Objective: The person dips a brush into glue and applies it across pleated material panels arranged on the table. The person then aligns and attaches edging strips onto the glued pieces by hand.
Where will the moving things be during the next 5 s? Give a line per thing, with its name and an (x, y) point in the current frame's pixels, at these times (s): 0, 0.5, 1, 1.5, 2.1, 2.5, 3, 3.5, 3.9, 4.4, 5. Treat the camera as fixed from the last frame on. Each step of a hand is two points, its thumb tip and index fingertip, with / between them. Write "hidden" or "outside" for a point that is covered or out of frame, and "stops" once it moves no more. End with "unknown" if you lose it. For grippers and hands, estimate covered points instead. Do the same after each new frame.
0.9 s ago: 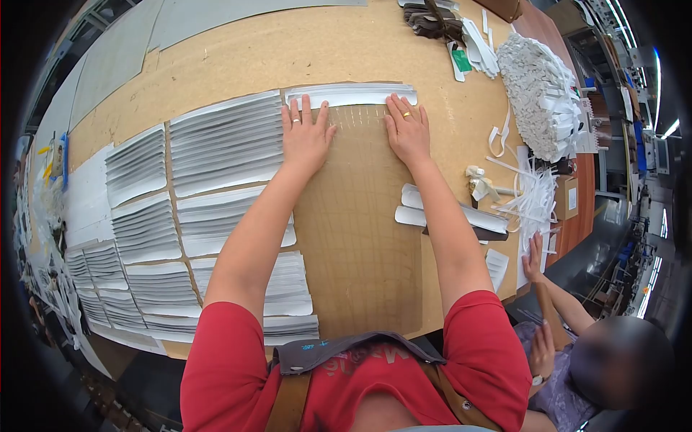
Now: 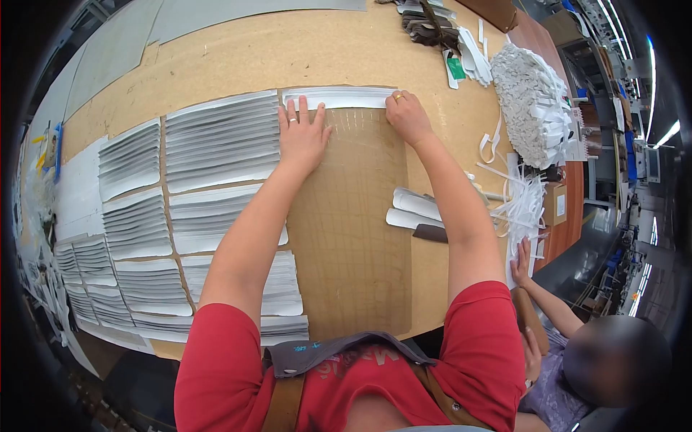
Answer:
long white edging strip: (435, 207) (435, 207) (435, 207) (435, 207) (435, 207) (464, 246) (463, 260) (361, 172) (356, 107) (355, 105) (351, 105)
left hand: (328, 128)/(320, 104) (329, 123)/(320, 103) (329, 124)/(320, 104) (333, 121)/(323, 102) (337, 112)/(331, 105) (330, 152)/(329, 145) (370, 221)/(371, 210) (304, 147)/(301, 143) (295, 107)/(290, 96) (295, 108)/(288, 98) (320, 129)/(317, 110)
right hand: (393, 109)/(393, 106) (397, 112)/(396, 106) (392, 117)/(393, 110) (386, 119)/(388, 102) (397, 117)/(399, 106) (430, 204)/(431, 197) (417, 211)/(420, 206) (405, 160)/(405, 154) (404, 104)/(406, 102) (400, 106)/(406, 103) (399, 106)/(407, 101)

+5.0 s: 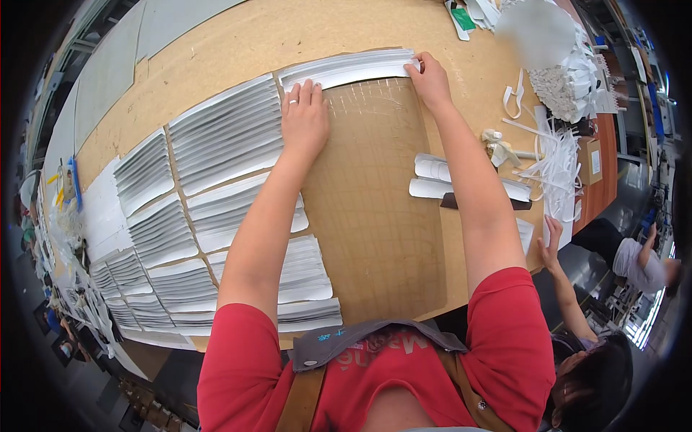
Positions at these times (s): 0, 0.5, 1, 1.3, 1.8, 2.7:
long white edging strip: (348, 73) (354, 73) (363, 75) stops
left hand: (323, 104)/(316, 85) (334, 105)/(320, 84) (336, 103)/(329, 83) (332, 99)/(328, 83) (341, 104)/(333, 84) (332, 136)/(326, 117)
right hand: (406, 67)/(415, 60) (406, 83)/(412, 67) (395, 94)/(408, 72) (396, 89)/(407, 76) (390, 89)/(407, 75) (474, 254)/(497, 240)

